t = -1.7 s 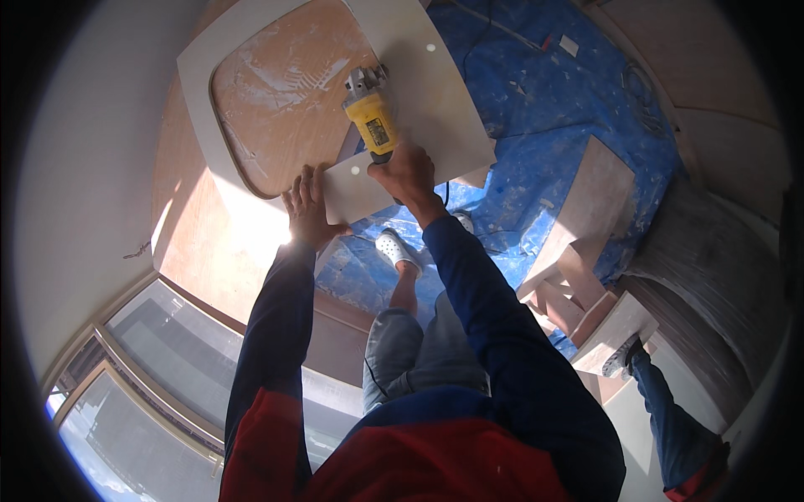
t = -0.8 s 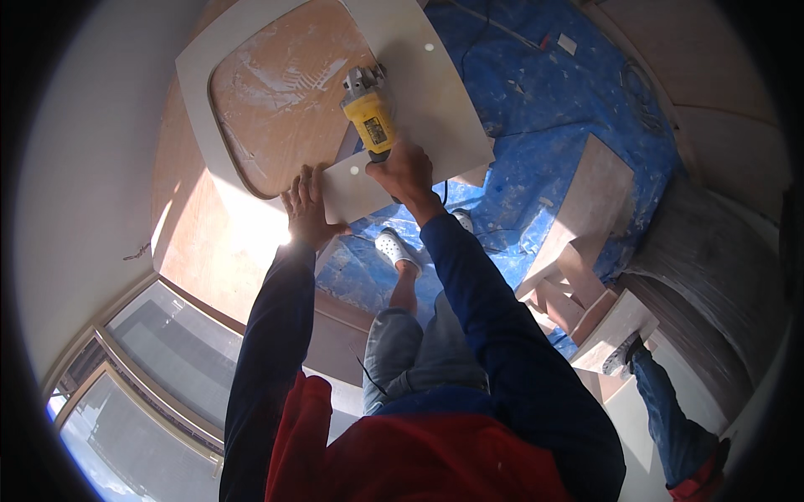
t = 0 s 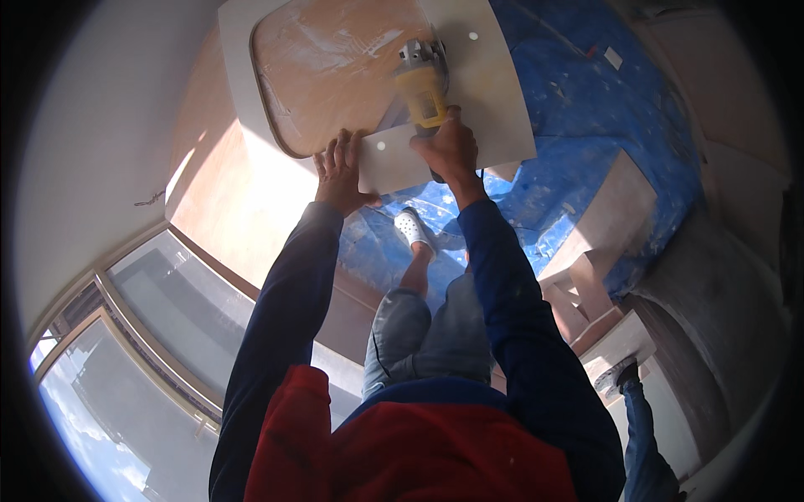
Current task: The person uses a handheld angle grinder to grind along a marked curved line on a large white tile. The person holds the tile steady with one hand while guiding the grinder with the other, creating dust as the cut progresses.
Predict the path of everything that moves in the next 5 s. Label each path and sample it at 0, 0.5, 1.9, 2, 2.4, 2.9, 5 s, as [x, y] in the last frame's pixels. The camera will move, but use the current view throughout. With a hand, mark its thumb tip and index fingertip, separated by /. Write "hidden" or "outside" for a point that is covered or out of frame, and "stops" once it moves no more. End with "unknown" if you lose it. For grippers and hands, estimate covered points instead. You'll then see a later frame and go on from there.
yellow angle grinder: [423, 92] [424, 92] [425, 95] [426, 95] [425, 97] [425, 97] [475, 104]
right hand: [415, 142]/[444, 115] [413, 142]/[444, 114] [415, 143]/[444, 115] [414, 142]/[443, 115] [416, 143]/[443, 116] [416, 145]/[444, 117] [472, 158]/[497, 127]

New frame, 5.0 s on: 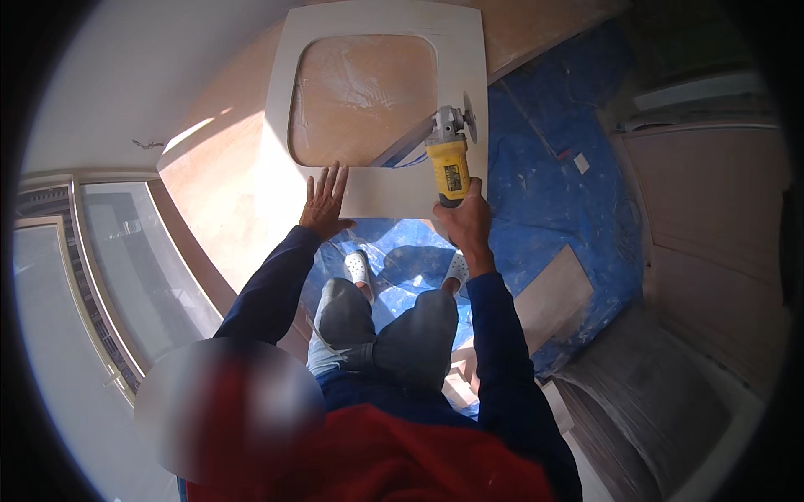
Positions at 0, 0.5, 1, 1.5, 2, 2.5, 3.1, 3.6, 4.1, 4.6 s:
yellow angle grinder: [450, 164] [540, 153] [569, 111] [511, 65] [456, 36] [425, 65] [424, 68] [424, 98] [417, 103] [421, 110]
left hand: [351, 226]/[342, 170] [413, 301]/[387, 289] [452, 288]/[430, 286] [487, 301]/[485, 315] [491, 84]/[480, 65] [433, 47]/[415, 47] [434, 37]/[424, 51] [423, 75]/[416, 80] [419, 80]/[413, 84] [437, 115]/[415, 102]
right hand: [435, 204]/[461, 186] [547, 189]/[558, 165] [585, 147]/[590, 117] [547, 98]/[530, 67] [517, 46]/[476, 40] [471, 50]/[448, 63] [472, 54]/[445, 68] [458, 78]/[449, 91] [452, 81]/[442, 96] [446, 87]/[447, 99]

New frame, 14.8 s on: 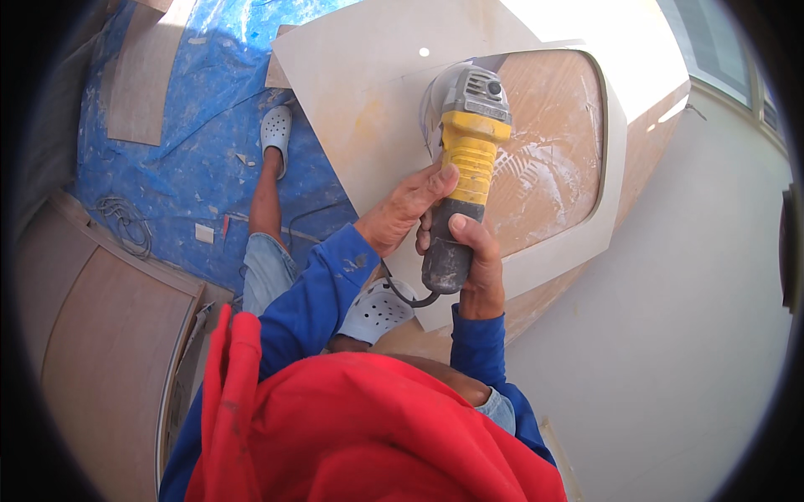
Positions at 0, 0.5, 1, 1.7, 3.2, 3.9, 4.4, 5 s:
left hand: [451, 163]/[474, 177] [449, 166]/[474, 179] [445, 168]/[471, 181] [446, 169]/[471, 185] [444, 174]/[469, 185] [445, 176]/[469, 189] [445, 181]/[469, 191] [447, 184]/[467, 196]

